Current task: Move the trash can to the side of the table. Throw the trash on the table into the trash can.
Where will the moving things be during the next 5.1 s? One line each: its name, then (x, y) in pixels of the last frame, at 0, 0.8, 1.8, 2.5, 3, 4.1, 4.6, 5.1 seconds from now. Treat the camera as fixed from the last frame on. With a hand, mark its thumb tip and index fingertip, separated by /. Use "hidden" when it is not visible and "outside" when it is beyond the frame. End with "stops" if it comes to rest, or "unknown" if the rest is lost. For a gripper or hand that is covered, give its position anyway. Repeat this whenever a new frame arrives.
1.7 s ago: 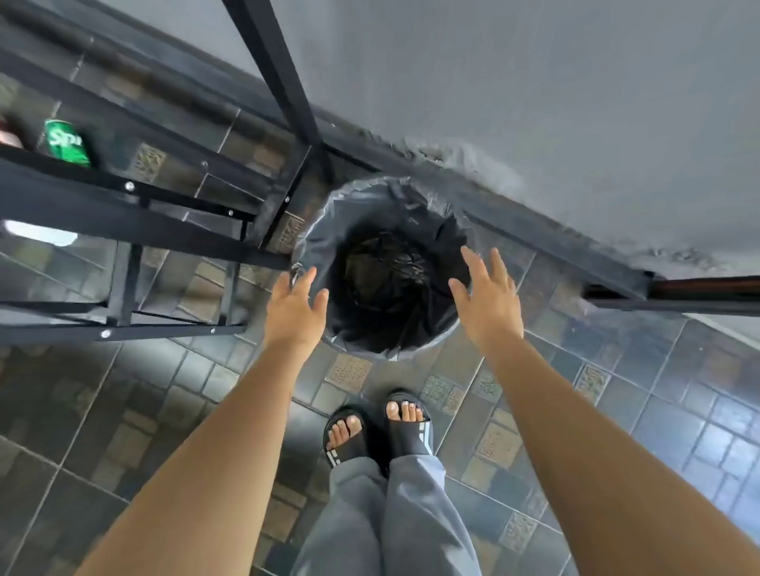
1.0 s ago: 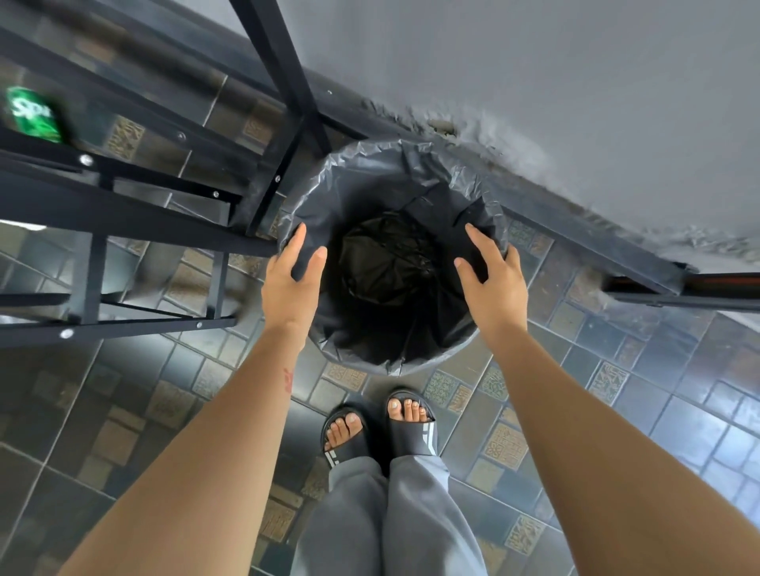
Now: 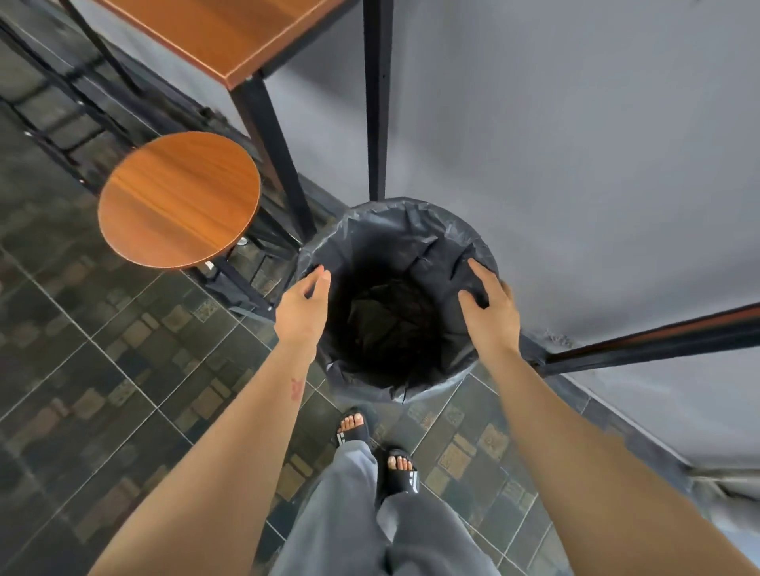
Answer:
trash can with black liner: (397, 302) (135, 421) outside outside outside outside outside outside
large white paper cup: hidden outside outside outside outside outside (46, 62) (70, 129)
left hand: (321, 270)/(320, 266) outside outside outside outside outside outside outside
right hand: (467, 290)/(472, 259) (209, 346)/(191, 298) outside outside outside outside outside outside

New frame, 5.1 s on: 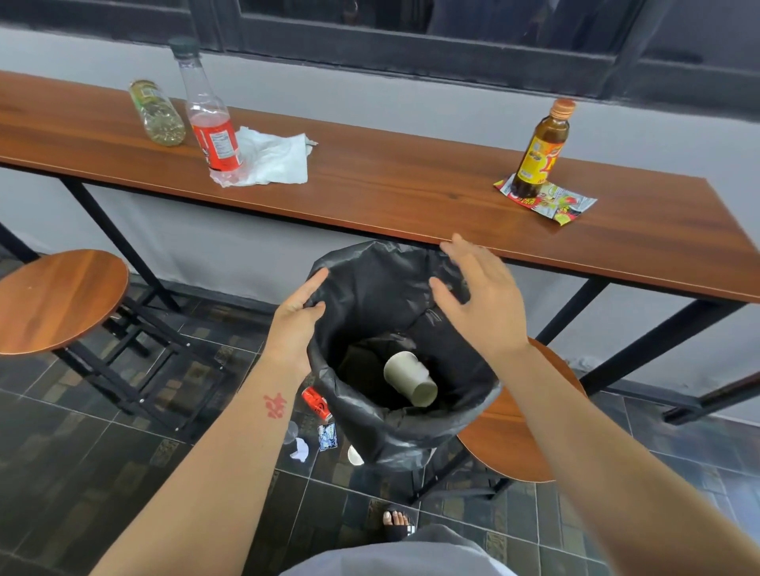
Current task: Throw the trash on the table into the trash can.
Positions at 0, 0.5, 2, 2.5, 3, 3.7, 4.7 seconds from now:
trash can with black liner: (401, 352) (420, 342) (409, 354) (408, 362) (422, 355) (420, 356) (290, 399)
brown bottle with yellow label: (541, 151) (541, 151) (411, 327) (407, 355) (407, 355) (407, 355) hidden
colorful snack wrapper: (550, 201) (550, 201) (550, 201) (550, 201) (550, 201) (484, 202) (275, 398)
left hand: (322, 304)/(328, 269) (339, 293)/(346, 259) (323, 305)/(330, 270) (333, 310)/(340, 275) (344, 305)/(351, 271) (335, 308)/(342, 273) (176, 370)/(172, 325)
right hand: (437, 277)/(446, 244) (521, 189)/(579, 169) (423, 342)/(427, 312) (429, 310)/(424, 289) (512, 212)/(541, 185) (503, 220)/(503, 219) (294, 381)/(291, 356)

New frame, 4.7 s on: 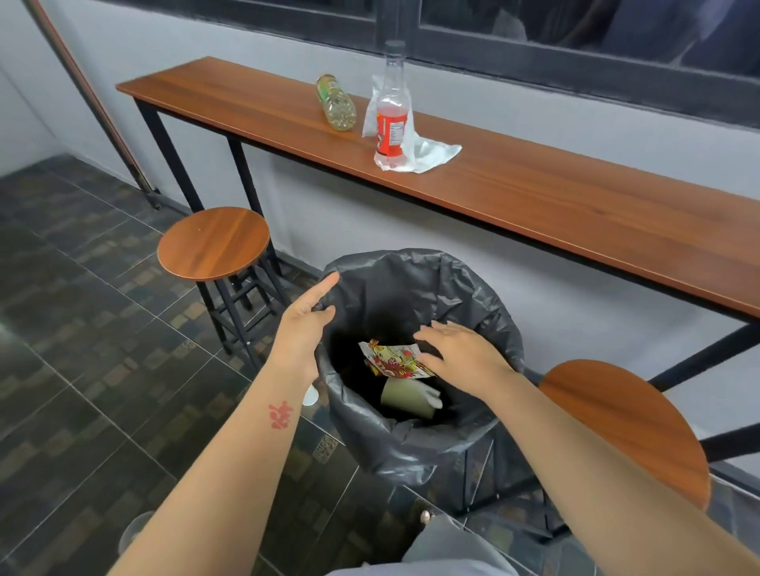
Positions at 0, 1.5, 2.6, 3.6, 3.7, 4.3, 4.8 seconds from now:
trash can with black liner: (418, 361) (353, 264) (343, 270) (319, 245) (309, 236) (267, 226) (259, 224)
clear bottle with red label: (392, 116) (394, 116) (328, 298) (319, 309) stops
white tissue: (427, 151) (373, 137) (351, 287) (354, 316) stops
tea bottle with green label: (336, 102) (336, 102) (336, 102) (336, 102) (336, 102) (342, 103) (338, 134)
left hand: (332, 311)/(339, 273) (282, 228)/(290, 196) (276, 228)/(281, 197) (251, 216)/(254, 183) (240, 207)/(244, 176) (208, 199)/(210, 170) (199, 196)/(201, 170)
right hand: (417, 349)/(414, 327) (373, 140)/(401, 129) (348, 308)/(343, 281) (327, 128)/(343, 102) (322, 124)/(343, 93) (323, 113)/(339, 84) (304, 107)/(320, 94)

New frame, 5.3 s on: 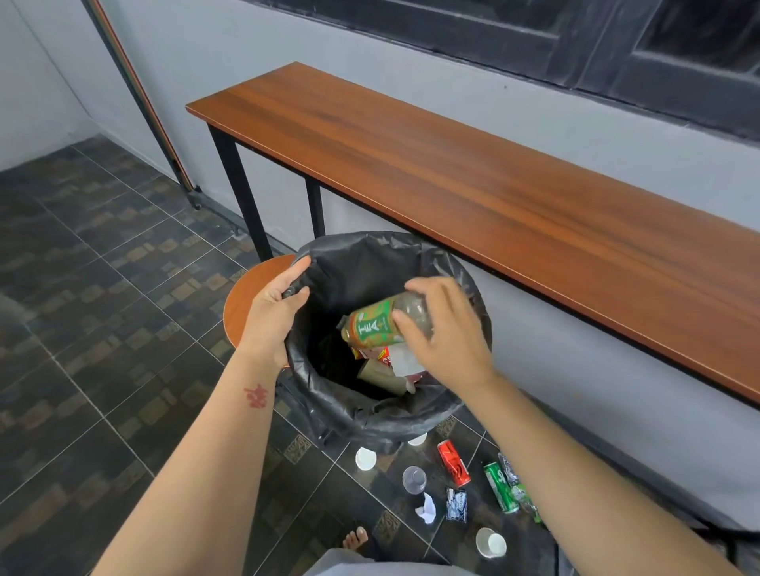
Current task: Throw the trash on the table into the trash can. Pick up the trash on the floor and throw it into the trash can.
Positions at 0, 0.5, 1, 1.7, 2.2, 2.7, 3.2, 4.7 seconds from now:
trash can with black liner: (386, 340) (384, 338) (382, 340) (413, 374) (454, 501) (400, 550) (345, 541) (278, 507)
tea bottle with green label: (386, 321) (394, 394) stops
left hand: (308, 287)/(309, 256) (304, 289)/(304, 256) (304, 292)/(305, 257) (348, 357)/(336, 320) (384, 539)/(377, 494) outside/(329, 555) outside/(290, 555) (386, 488)/(377, 468)
right hand: (401, 313)/(410, 289) (380, 359)/(386, 334) (447, 328)/(464, 299) (499, 363)/(508, 326) (551, 479)/(543, 438) (462, 520)/(454, 486) (383, 509)/(377, 488) (403, 494)/(408, 466)

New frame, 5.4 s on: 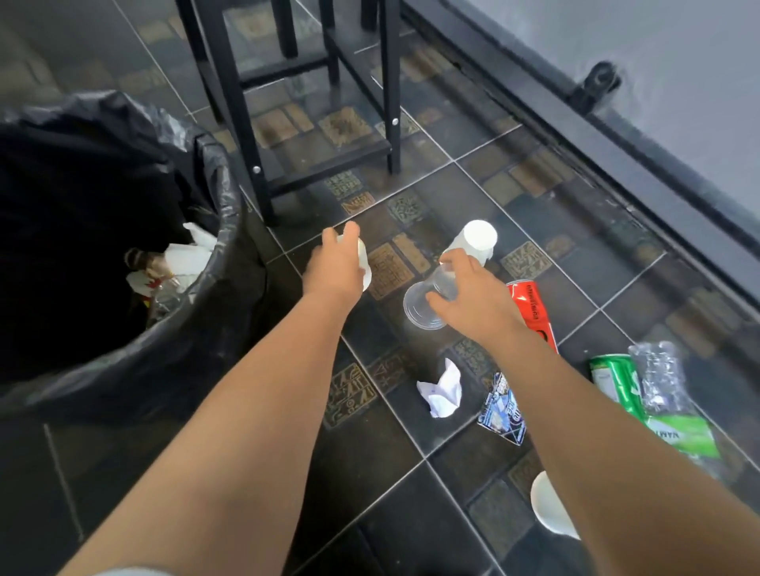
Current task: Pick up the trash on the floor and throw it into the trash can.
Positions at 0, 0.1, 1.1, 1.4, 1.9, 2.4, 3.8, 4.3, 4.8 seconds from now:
small white paper cup: (356, 262) (361, 262) (117, 199) (111, 252) (100, 333) (100, 333) (100, 333) hidden hidden
clear plastic cup: (430, 299) (432, 299) (245, 154) (380, 195) stops
small white paper cup: (474, 242) (474, 242) (474, 242) (474, 242) (474, 242) (480, 245) (252, 118) (22, 237) (419, 221)
red soda can: (532, 311) (532, 311) (532, 311) (532, 311) (527, 316) (523, 320) (332, 75) (95, 168) (470, 213)
left hand: (356, 267)/(352, 233) (358, 264)/(351, 229) (122, 238)/(74, 180) (65, 225)/(47, 203) (383, 211)/(363, 179) (497, 269)/(490, 221) (252, 176)/(181, 117) (17, 287)/outside outside
right hand: (434, 292)/(442, 263) (437, 292)/(444, 263) (236, 152)/(263, 96) (191, 194)/(203, 167) (470, 217)/(488, 193) (521, 328)/(557, 294) (319, 127)/(385, 71) (131, 207)/(118, 125) (165, 190)/(158, 133)

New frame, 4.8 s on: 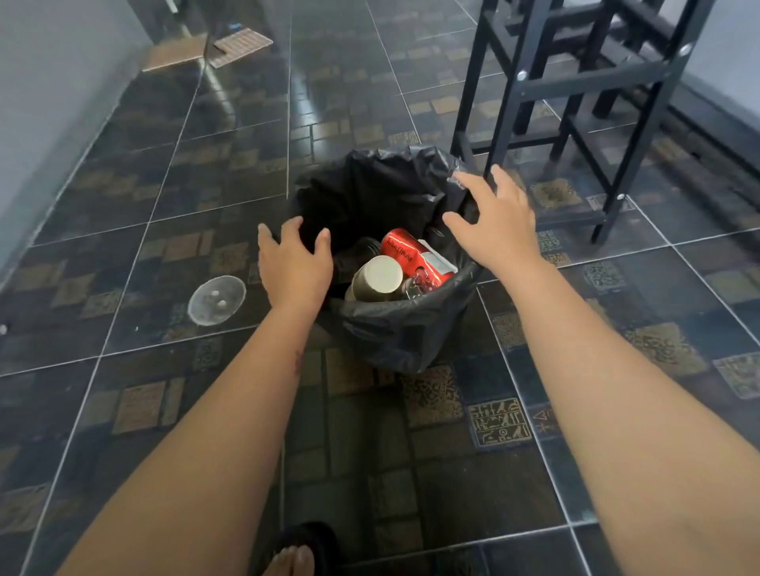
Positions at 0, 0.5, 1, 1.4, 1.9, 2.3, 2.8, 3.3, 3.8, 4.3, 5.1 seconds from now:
trash can with black liner: (384, 255) (398, 257) (582, 272) (660, 270) (659, 259) stops
crumpled white paper: (607, 464) (607, 464) (607, 464) (607, 464) (607, 464) (614, 463) (623, 461) (729, 448) (729, 231) hidden hidden
small blue wrapper: (675, 522) (675, 522) (675, 522) (675, 522) (675, 522) (675, 522) (661, 517) (755, 451) outside hidden hidden
left hand: (322, 230)/(297, 217) (324, 243)/(313, 226) (513, 229)/(502, 218) (603, 200)/(582, 184) (710, 273)/(694, 238) (705, 476)/(725, 429) (598, 486)/(635, 460) (709, 463)/(743, 436) (737, 260)/(744, 206) outside/(757, 274) outside
right hand: (450, 211)/(458, 175) (476, 212)/(494, 178) (736, 234)/outside outside outside (735, 515)/outside (659, 543)/(697, 484) outside outside outside outside

